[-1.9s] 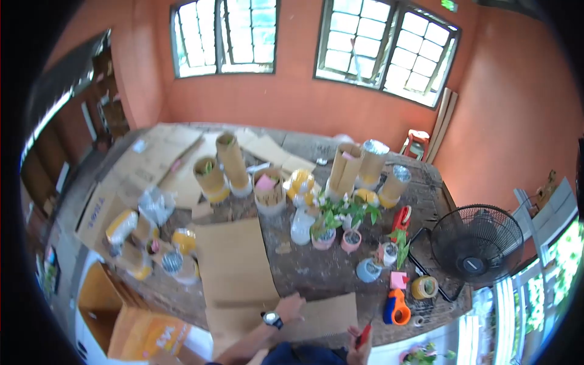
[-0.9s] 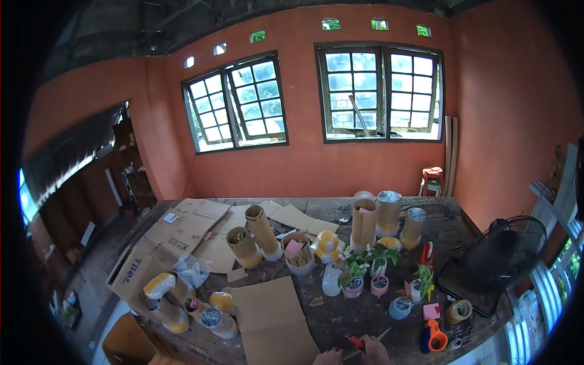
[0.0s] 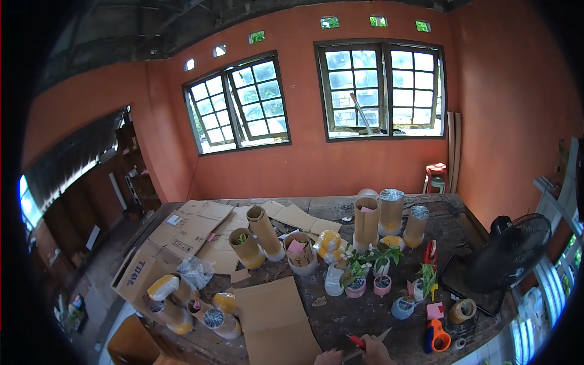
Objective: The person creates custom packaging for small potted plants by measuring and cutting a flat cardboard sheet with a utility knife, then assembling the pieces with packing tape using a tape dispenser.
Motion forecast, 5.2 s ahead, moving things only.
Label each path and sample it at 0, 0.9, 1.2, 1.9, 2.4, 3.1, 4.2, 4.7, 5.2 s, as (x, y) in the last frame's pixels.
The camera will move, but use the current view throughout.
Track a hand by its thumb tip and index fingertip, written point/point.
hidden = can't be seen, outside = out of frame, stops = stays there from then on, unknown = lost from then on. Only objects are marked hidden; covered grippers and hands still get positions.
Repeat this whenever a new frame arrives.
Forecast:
red utility knife: (357, 341) (371, 342) (375, 341) (376, 338) (371, 338) (367, 338) stops
right hand: (360, 346)/(360, 345) (370, 352)/(372, 342) (370, 354)/(376, 343) (372, 349)/(378, 348) (368, 347)/(373, 346) (368, 349)/(373, 346) (363, 343)/(371, 345) stops

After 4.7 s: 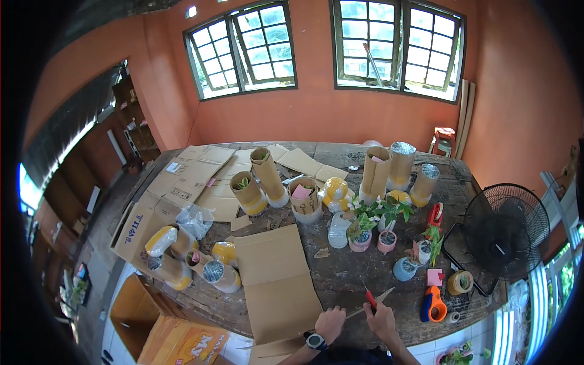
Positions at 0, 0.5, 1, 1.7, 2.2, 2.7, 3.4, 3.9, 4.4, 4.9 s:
long cardboard strip: (348, 316) (348, 315) (323, 290) (337, 316) (341, 316) stops
red utility knife: (370, 298) (370, 298) (398, 303) (375, 307) (368, 307) (341, 314) (337, 335) (341, 313) (351, 335) (358, 347)
left hand: (341, 320)/(341, 314) (341, 321)/(340, 315) (319, 298)/(320, 296) (318, 328)/(318, 327) (331, 338)/(327, 318) (330, 336)/(324, 301) (327, 333)/(326, 302) (330, 339)/(325, 302) unknown
right hand: (366, 305)/(372, 307) (366, 305)/(373, 307) (383, 303)/(384, 311) (359, 319)/(369, 317) (362, 321)/(371, 315) (338, 323)/(346, 310) (338, 347)/(344, 328) (338, 322)/(342, 306) (349, 347)/(353, 329) (357, 358)/(359, 341)

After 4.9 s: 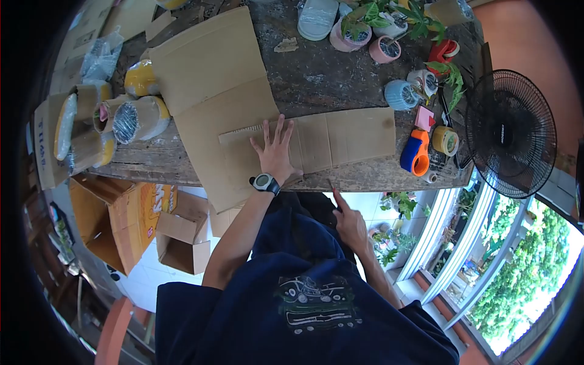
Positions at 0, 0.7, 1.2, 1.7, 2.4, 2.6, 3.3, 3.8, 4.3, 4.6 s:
red utility knife: (336, 196) (338, 144) (355, 157) (362, 167) (372, 157) (358, 132) (364, 138) (373, 134) (375, 130) (386, 151)
left hand: (299, 175)/(292, 121) (299, 174)/(293, 121) (298, 175)/(292, 122) (299, 174)/(292, 122) (296, 173)/(292, 121) (327, 164)/(332, 116) (331, 164)/(327, 115) stops
right hand: (334, 211)/(337, 187) (339, 161)/(343, 134) (353, 174)/(359, 148) (364, 189)/(365, 161) (368, 179)/(376, 152) (354, 158)/(361, 130) (361, 156)/(367, 129) (370, 154)/(376, 129) (371, 144)/(377, 122) (385, 170)/(387, 145)

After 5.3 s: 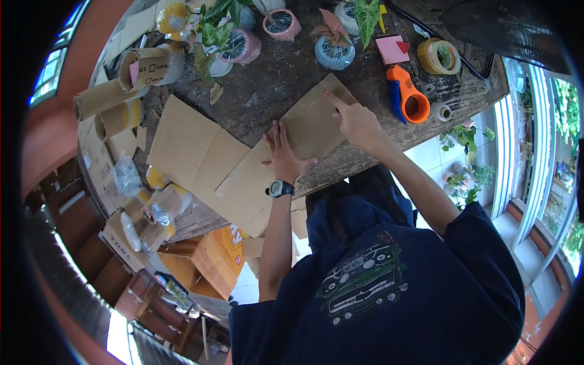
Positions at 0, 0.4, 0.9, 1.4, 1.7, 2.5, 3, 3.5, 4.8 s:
long cardboard strip: (285, 148) (285, 148) (285, 148) (285, 148) (285, 148) (285, 148) (287, 157) (216, 257) (300, 159)
red utility knife: (332, 99) (351, 108) (360, 115) (384, 146) (350, 98) (389, 159) (371, 91) (378, 100) (378, 100)
left hand: (314, 163)/(281, 122) (314, 163)/(281, 122) (314, 162)/(281, 122) (313, 162)/(281, 122) (313, 163)/(281, 124) (275, 165)/(249, 160) (245, 210)/(233, 200) (206, 305)/(180, 289) (330, 199)/(323, 192)
right hand: (340, 118)/(331, 95) (357, 128)/(349, 101) (368, 133)/(359, 109) (386, 156)/(380, 132) (353, 111)/(346, 87) (388, 168)/(384, 149) (373, 118)/(366, 99) (262, 263)/(237, 258) (337, 189)/(331, 182)

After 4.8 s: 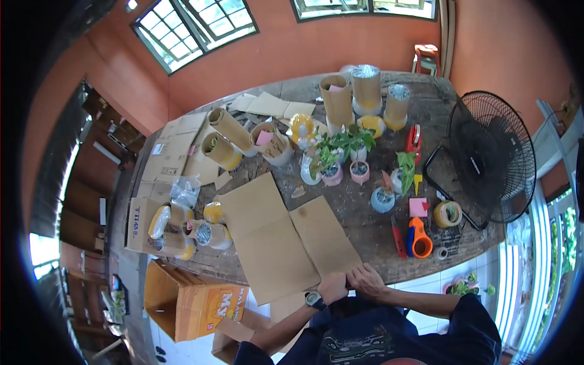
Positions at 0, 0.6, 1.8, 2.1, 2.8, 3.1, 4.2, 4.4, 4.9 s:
long cardboard strip: (334, 258) (331, 240) (323, 235) (324, 237) (324, 236) (328, 240) (319, 242) (323, 247) (322, 257)
left hand: (345, 288)/(341, 282) (342, 271)/(341, 270) (330, 264)/(328, 254) (323, 267)/(321, 260) (318, 260)/(313, 246) (317, 253)/(314, 245) (319, 246)/(316, 236) (318, 257)/(317, 247) (319, 267)/(328, 250)
right hand: (353, 281)/(351, 274) (353, 273)/(354, 269) (341, 259)/(339, 251) (343, 269)/(341, 264) (332, 247)/(328, 239) (331, 250)/(329, 241) (329, 245)/(330, 243) (328, 258)/(322, 248) (333, 273)/(333, 265)

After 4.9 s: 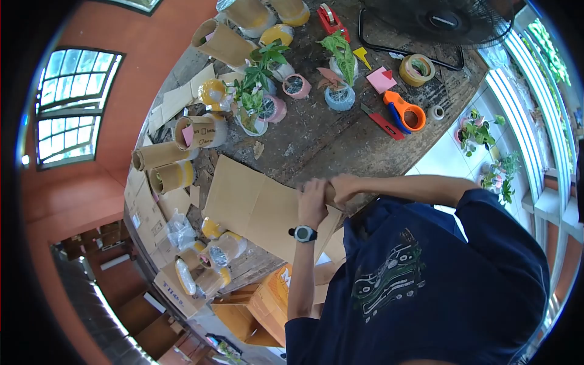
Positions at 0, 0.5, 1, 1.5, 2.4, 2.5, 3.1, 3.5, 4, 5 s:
long cardboard strip: (325, 192) (307, 185) (312, 176) (306, 194) (300, 191) (299, 197) (291, 173) stops
small plant in blue ribbed pot: (339, 97) (339, 97) (339, 97) (338, 95) (326, 249) (329, 249) (330, 187) stops
left hand: (328, 206)/(324, 184) (327, 199)/(289, 198) (299, 240)/(298, 240) (319, 255)/(303, 257) (314, 267)/(316, 249) (320, 268)/(321, 249) (327, 202)/(336, 192) (331, 200)/(337, 191) (332, 198)/(337, 190) (343, 198)/(323, 180)
right hand: (344, 202)/(339, 194) (313, 168)/(301, 155) (332, 131)/(323, 121) (335, 110)/(354, 83) (335, 257)/(319, 240) (332, 258)/(323, 241) (325, 193)/(321, 184) (326, 188)/(323, 182) (326, 189)/(321, 187) (346, 197)/(325, 172)

